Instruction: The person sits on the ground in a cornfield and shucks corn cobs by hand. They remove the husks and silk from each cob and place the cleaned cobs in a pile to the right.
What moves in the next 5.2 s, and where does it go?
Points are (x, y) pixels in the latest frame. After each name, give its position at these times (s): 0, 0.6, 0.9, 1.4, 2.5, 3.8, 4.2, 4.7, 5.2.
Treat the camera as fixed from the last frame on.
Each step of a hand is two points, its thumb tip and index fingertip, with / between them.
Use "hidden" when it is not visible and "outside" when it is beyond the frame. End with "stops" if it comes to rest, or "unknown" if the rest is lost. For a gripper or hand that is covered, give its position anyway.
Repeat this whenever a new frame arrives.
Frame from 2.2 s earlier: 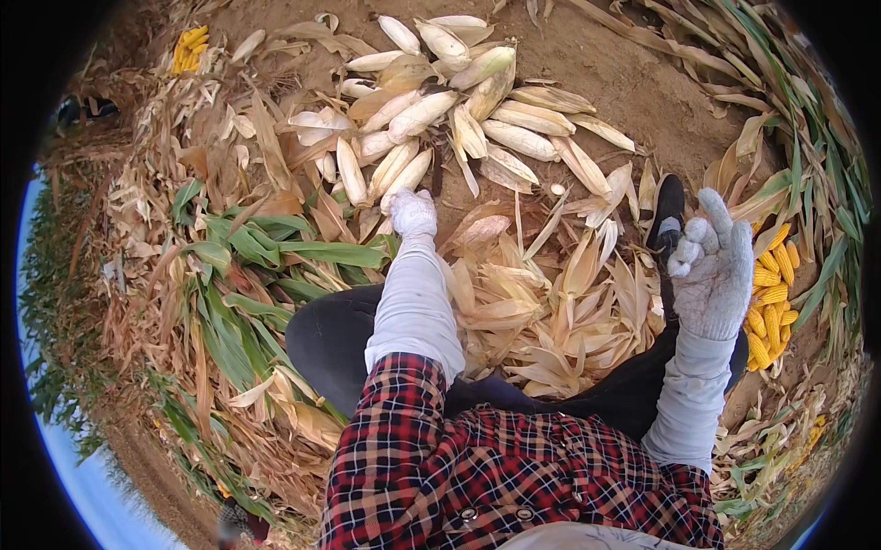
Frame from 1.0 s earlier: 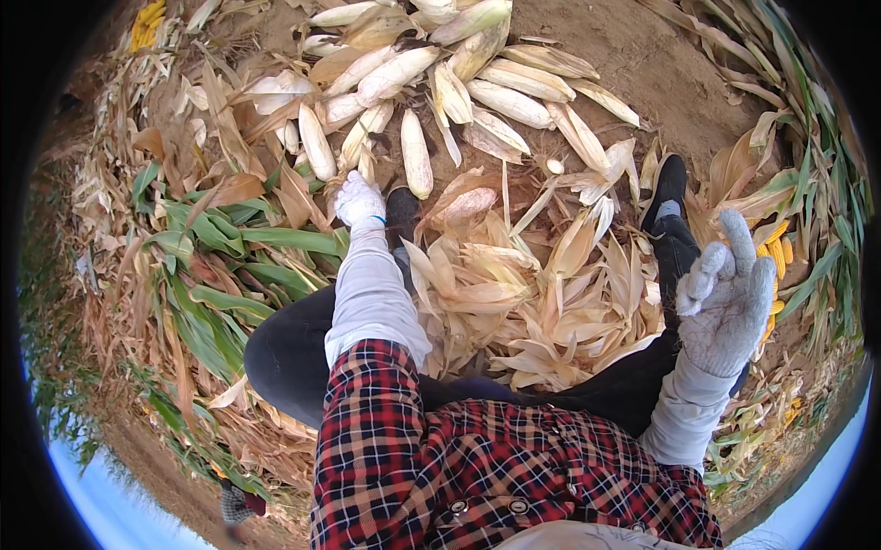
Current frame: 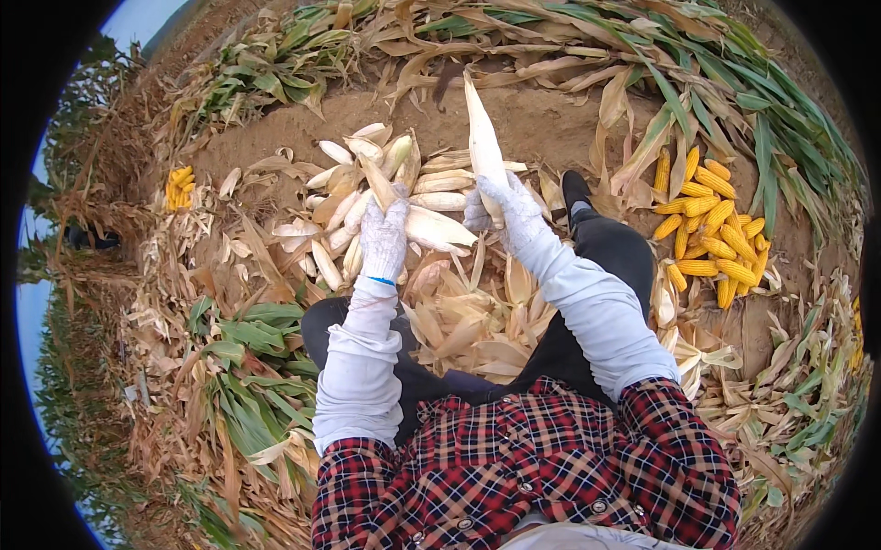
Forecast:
corn cob with dark silk: (424, 224) (426, 190) (419, 202) (432, 218) (442, 220) (437, 184) (418, 189) (423, 194) (426, 202)
slender corn cob in pale husk: (485, 148) (434, 301) stops
left hand: (417, 211)/(408, 193) (399, 172)/(409, 164) (396, 187)/(407, 181) (394, 184)/(409, 178) (435, 202)/(424, 197) (452, 198)/(441, 188) (410, 190)/(413, 195) stops
right hand: (480, 183)/(476, 174) (438, 235)/(454, 186) (422, 234)/(426, 200) (442, 208)/(420, 216) (438, 199)/(446, 197) (453, 184)/(447, 177) (430, 209)/(432, 195) (432, 211)/(428, 206) (432, 213)/(429, 214)

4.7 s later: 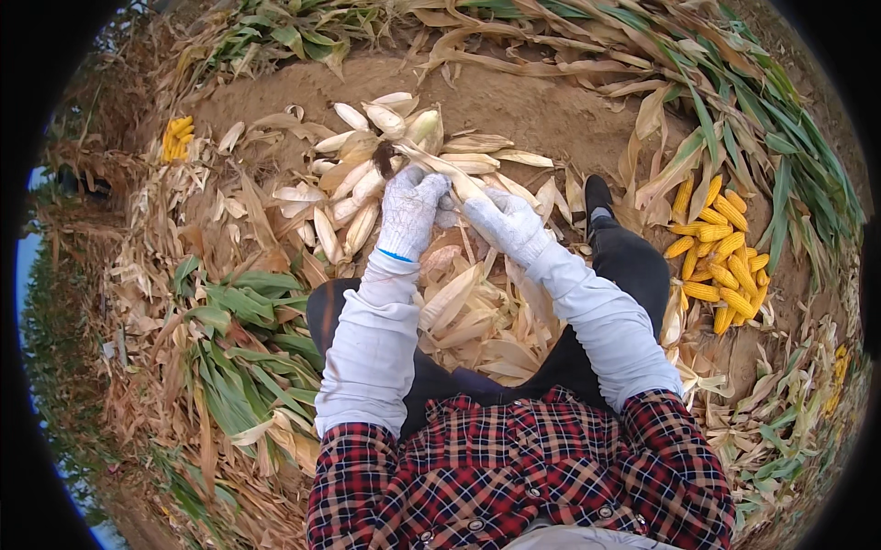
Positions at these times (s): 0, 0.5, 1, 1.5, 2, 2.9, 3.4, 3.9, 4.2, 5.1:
corn cob with dark silk: (457, 183) (458, 192) (483, 219) (471, 203) (498, 167) (457, 188) (409, 193) (464, 222) (459, 223) (526, 179)
left hand: (443, 176)/(449, 181) (446, 182)/(440, 178) (479, 208)/(467, 199) (439, 177)/(441, 178) (357, 165)/(365, 159) (427, 170)/(437, 170) (406, 172)/(390, 191) (452, 195)/(450, 196) (437, 188)/(452, 197) (541, 266)/(546, 245)
right hand: (466, 204)/(458, 196) (466, 206)/(458, 205) (476, 200)/(489, 199) (496, 180)/(492, 180) (575, 155)/(559, 152) (577, 156)/(564, 154) (550, 163)/(570, 143) (461, 246)/(470, 219) (459, 249)/(464, 210) (491, 186)/(536, 151)

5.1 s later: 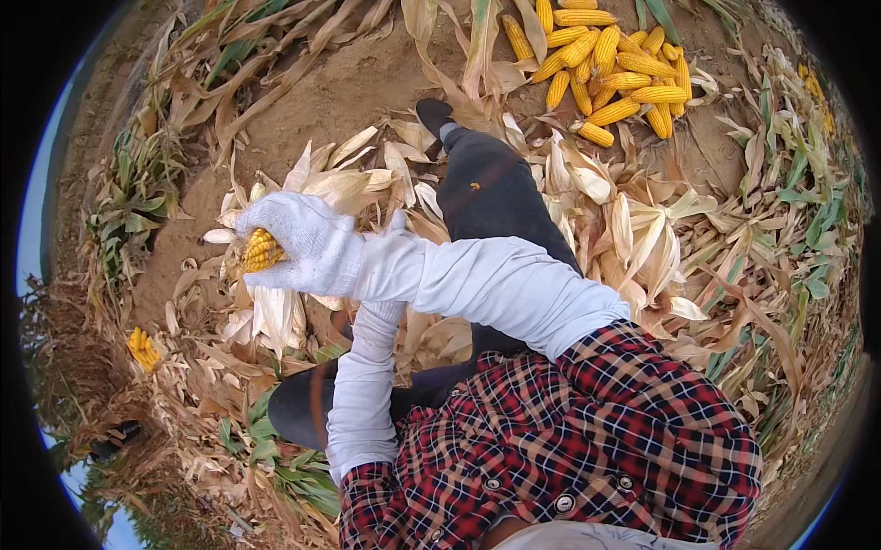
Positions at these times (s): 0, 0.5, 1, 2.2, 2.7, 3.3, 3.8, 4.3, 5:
corn cob with dark silk: (266, 250) (252, 344) (311, 185) (341, 199) hidden hidden hidden hidden hidden
plump corn cob in cream husk: (314, 293) (314, 293) (314, 293) (314, 293) (314, 293) (316, 286) (324, 290) (428, 281) (260, 259)
bunch of pale corn husks: hidden hidden (267, 261) (366, 279) (371, 258) (371, 258) (371, 258) (446, 250) hidden
left hand: (405, 245)/(397, 222) (367, 190)/(356, 163) (361, 301)/(346, 281) (392, 304)/(368, 287) (276, 289)/(284, 284) (341, 288)/(332, 304) (341, 289)/(338, 304) (481, 301)/(471, 295) (290, 292)/(277, 261)
right hand: (252, 283)/(244, 231) (261, 377)/(231, 312) (281, 188)/(301, 171) (346, 149)/(329, 174) (506, 29)/(455, 33) (401, 52)/(370, 66) (343, 93)/(320, 118) (362, 95)/(335, 119) (277, 238)/(263, 254)

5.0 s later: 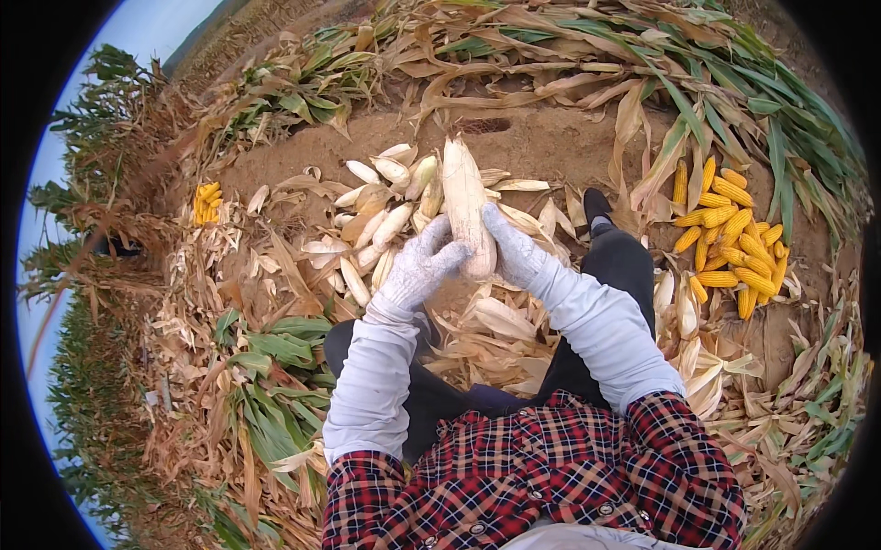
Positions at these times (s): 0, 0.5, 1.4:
plump corn cob in cream husk: (467, 206) (438, 228) (449, 229)
left hand: (464, 246)/(461, 219) (399, 182)/(404, 178) (394, 196)/(393, 179)
right hand: (488, 203)/(455, 207) (435, 249)/(446, 223) (453, 234)/(444, 229)

